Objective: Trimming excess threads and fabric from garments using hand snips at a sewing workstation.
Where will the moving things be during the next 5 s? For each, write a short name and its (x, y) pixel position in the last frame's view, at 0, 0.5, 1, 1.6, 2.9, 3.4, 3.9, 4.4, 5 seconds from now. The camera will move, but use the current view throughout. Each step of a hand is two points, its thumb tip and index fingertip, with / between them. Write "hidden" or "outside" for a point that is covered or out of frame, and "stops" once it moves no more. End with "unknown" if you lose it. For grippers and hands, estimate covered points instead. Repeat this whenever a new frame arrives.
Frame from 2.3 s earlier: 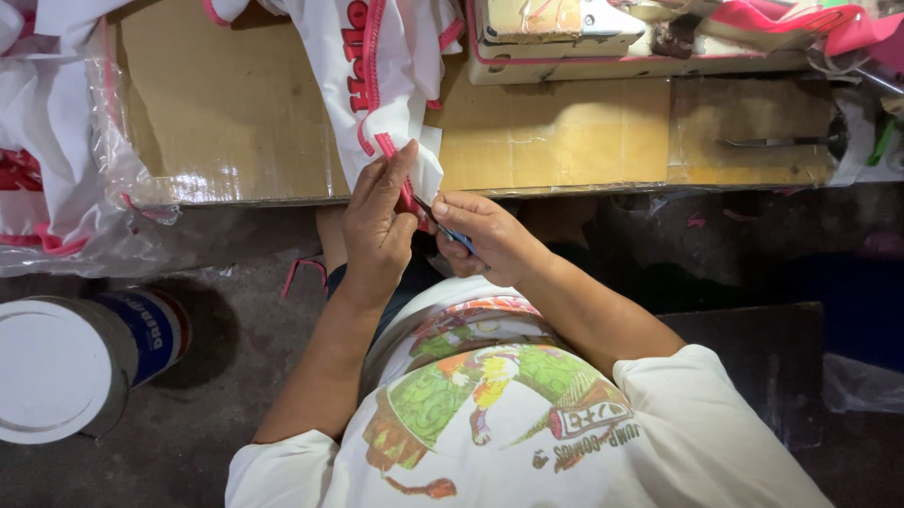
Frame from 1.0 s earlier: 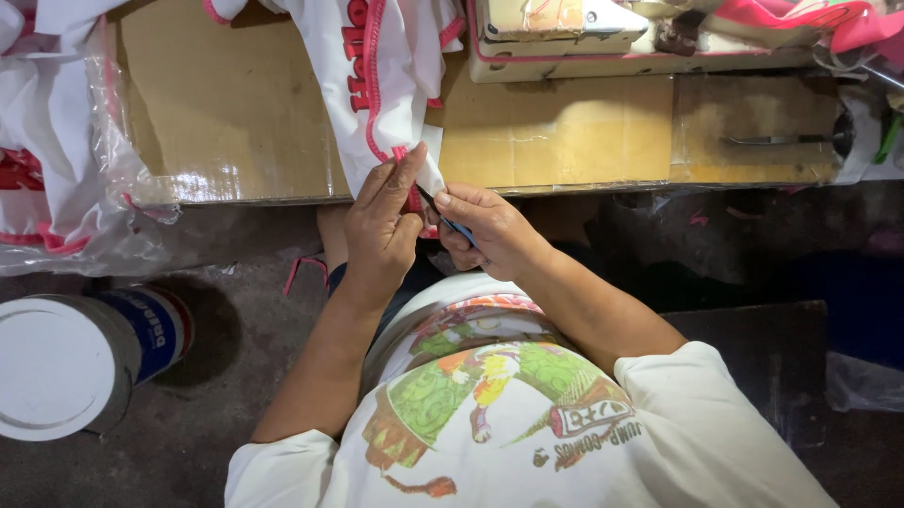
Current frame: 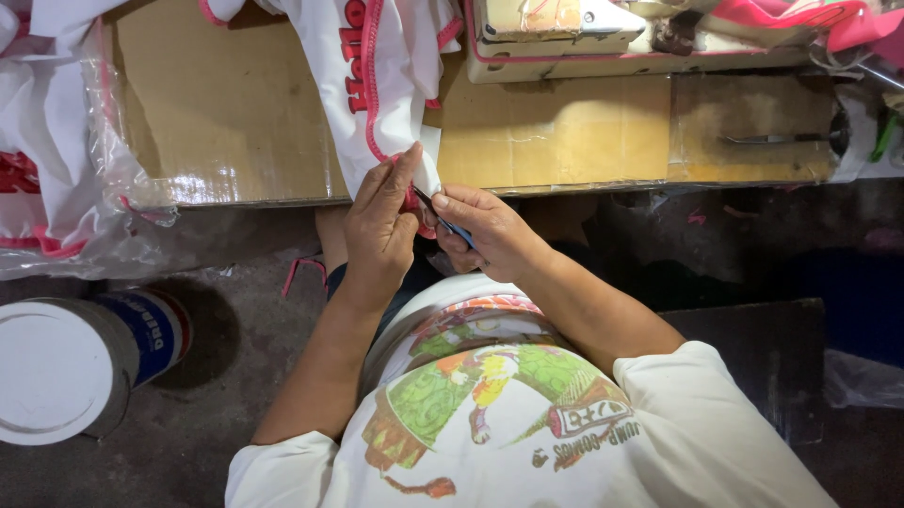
white garment with pink trim and red lettering: (381, 95) (383, 95) (385, 95) (374, 92) (436, 107) (440, 116) (442, 114) (432, 110) (425, 113)
small blue-handled thread snips: (442, 217) (443, 217) (447, 211) (494, 137) hidden (550, 122) (523, 144) stops
left hand: (403, 209)/(418, 151) (398, 210)/(417, 156) (404, 211)/(408, 160) (440, 176)/(415, 102) (506, 134)/(501, 143) (503, 150)/(509, 142) (505, 154)/(509, 153) (491, 154)/(494, 146) (485, 159)/(488, 147)
right hand: (434, 193)/(430, 218) (434, 192)/(429, 215) (439, 186)/(434, 210) (499, 143)/(492, 147) (525, 148)/(538, 83) (536, 125)/(538, 93) (515, 148)/(510, 132) (527, 165)/(523, 137) (517, 159)/(514, 134)

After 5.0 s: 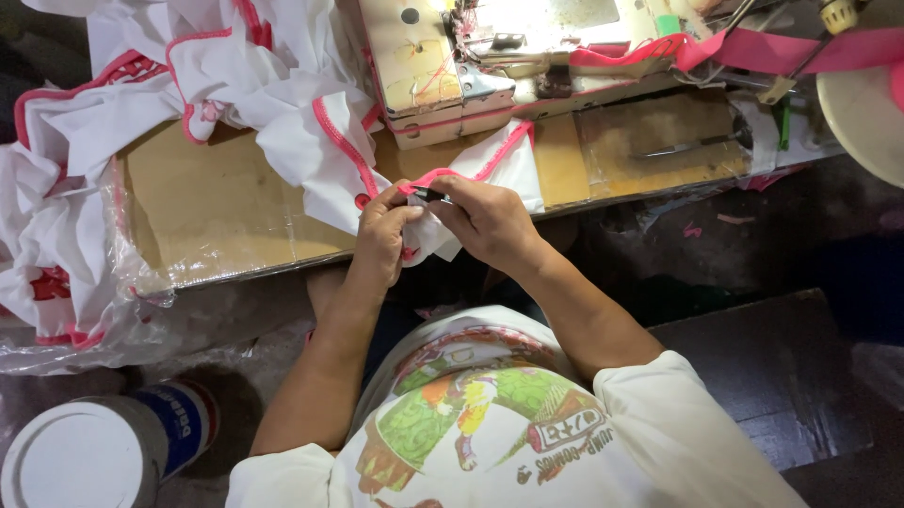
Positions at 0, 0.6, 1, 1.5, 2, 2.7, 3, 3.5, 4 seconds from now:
small blue-handled thread snips: (436, 196) (433, 204) (420, 201) (418, 192) (413, 194) (415, 201) (414, 203) (411, 205) (426, 197)
left hand: (423, 211)/(423, 201) (408, 207)/(412, 192) (406, 212)/(413, 193) (411, 213)/(422, 202) (406, 219)/(417, 208) (402, 222)/(413, 212) (401, 231)/(403, 237) (393, 234)/(404, 235) (382, 212)/(386, 198)
right hand: (435, 206)/(427, 187) (429, 211)/(429, 207) (421, 199)/(416, 204) (419, 190)/(417, 199) (410, 200)/(415, 205) (419, 201)/(418, 211) (417, 198)/(418, 210) (416, 205)/(418, 216) (427, 198)/(430, 204)

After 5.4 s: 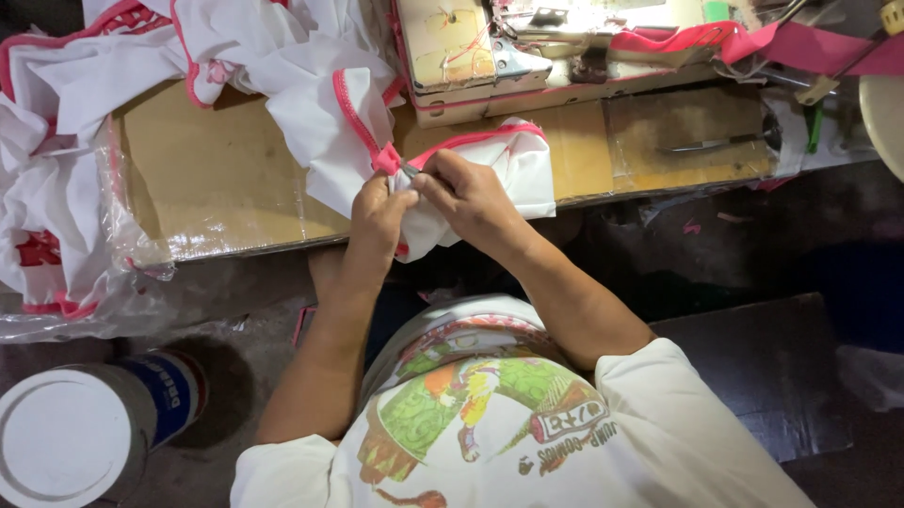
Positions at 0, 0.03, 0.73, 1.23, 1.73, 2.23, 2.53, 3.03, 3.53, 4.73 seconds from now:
left hand: (415, 198)/(419, 185) (414, 198)/(419, 187) (408, 201)/(419, 190) (401, 195)/(400, 176) (395, 194)/(395, 177) (408, 197)/(411, 181) (395, 195)/(401, 170) (405, 197)/(405, 173) (402, 178)/(401, 158) (401, 195)/(403, 186)
right hand: (418, 179)/(422, 180) (419, 178)/(421, 179) (415, 172)/(417, 184) (420, 188)/(425, 200) (415, 187)/(424, 194) (418, 169)/(425, 176) (422, 185)/(429, 196) (414, 170)/(420, 180) (411, 175)/(421, 181) (418, 159)/(426, 167)

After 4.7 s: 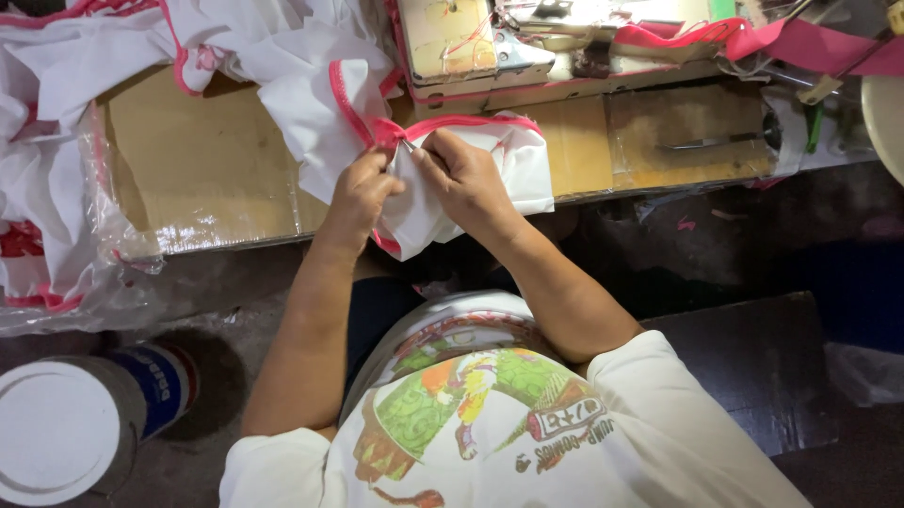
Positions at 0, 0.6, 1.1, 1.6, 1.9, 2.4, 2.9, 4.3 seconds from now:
small blue-handled thread snips: (411, 148) (416, 140) (422, 159) (434, 153) (421, 153) (424, 157) (417, 152) (417, 164)
left hand: (397, 189)/(400, 180) (412, 173)/(420, 166) (411, 173)/(420, 158) (399, 179)/(404, 170) (414, 190)/(420, 177) (410, 163)/(411, 165) (411, 170)/(413, 168) (401, 174)/(398, 169)
right hand: (416, 153)/(423, 161) (422, 143)/(424, 156) (426, 163)/(433, 171) (438, 163)/(445, 166) (427, 157)/(433, 162) (428, 165)/(437, 169) (423, 155)/(427, 164) (423, 171)/(430, 177)

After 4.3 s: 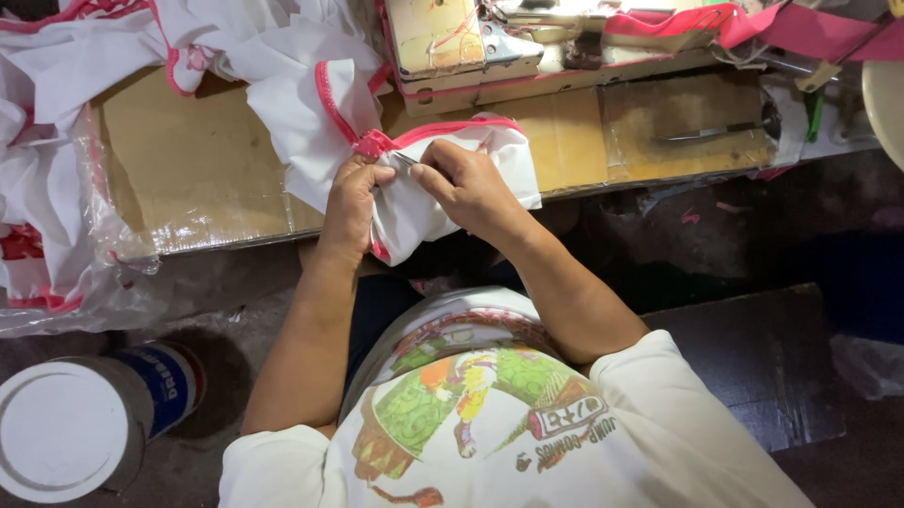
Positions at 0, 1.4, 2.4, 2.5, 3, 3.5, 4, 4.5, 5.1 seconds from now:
white garment with pink trim and red lettering: (363, 147) (352, 143) (354, 145) (354, 145) (347, 149) (352, 155) (349, 149) stops
small blue-handled thread snips: (408, 161) (426, 147) (420, 157) (416, 146) (420, 157) (419, 137) (422, 148) (422, 159) (422, 159)
left hand: (393, 172)/(390, 166) (411, 160)/(412, 159) (406, 166)/(414, 147) (405, 173)/(410, 162) (410, 161)/(409, 159) (418, 177)/(423, 172) (407, 163)/(403, 147) (401, 164)/(396, 153) (414, 165)/(408, 171)
right hand: (414, 168)/(422, 174) (427, 155)/(438, 157) (421, 162)/(433, 162) (424, 154)/(433, 156) (425, 163)/(435, 164) (427, 139)/(433, 147) (426, 156)/(434, 155) (422, 168)/(433, 164) (428, 164)/(436, 165)

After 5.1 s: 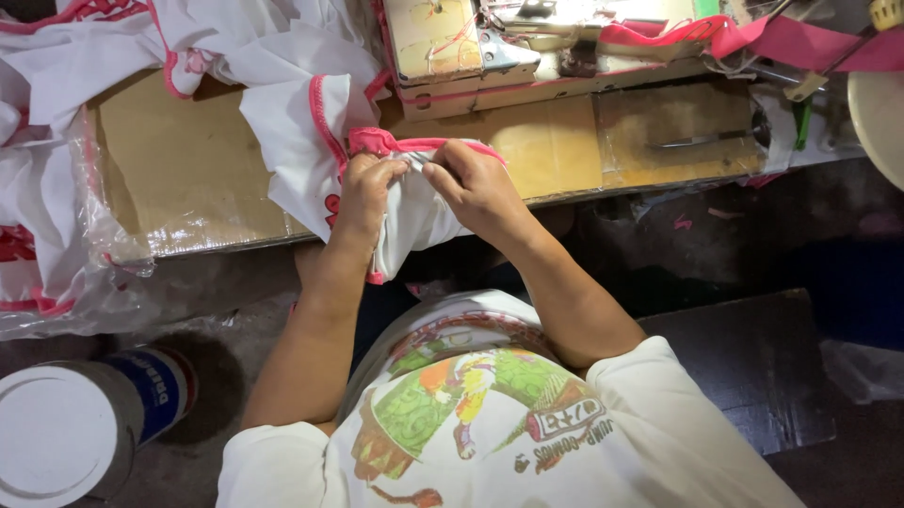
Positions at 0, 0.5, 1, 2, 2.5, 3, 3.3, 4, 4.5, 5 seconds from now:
white garment with pink trim and red lettering: (342, 155) (344, 157) (345, 159) (346, 159) (345, 166) (348, 168) stops
small blue-handled thread snips: (420, 162) (408, 153) (406, 160) (422, 143) (449, 120) (439, 155) (436, 154) (437, 157) (459, 144) (457, 146)
left hand: (410, 168)/(405, 175) (404, 177)/(400, 188) (407, 170)/(400, 178) (412, 177)/(406, 173) (422, 177)/(429, 166) (416, 172)/(423, 165) (417, 177)/(414, 171) (431, 161)/(433, 158) (419, 163)/(426, 158) (413, 174)/(419, 172)
right hand: (425, 168)/(433, 169) (415, 159)/(422, 164) (412, 166)/(420, 169) (424, 154)/(439, 160) (457, 121)/(459, 128) (443, 161)/(452, 162) (442, 160)/(448, 163) (439, 161)/(445, 168) (462, 151)/(467, 156) (465, 154)/(471, 157)

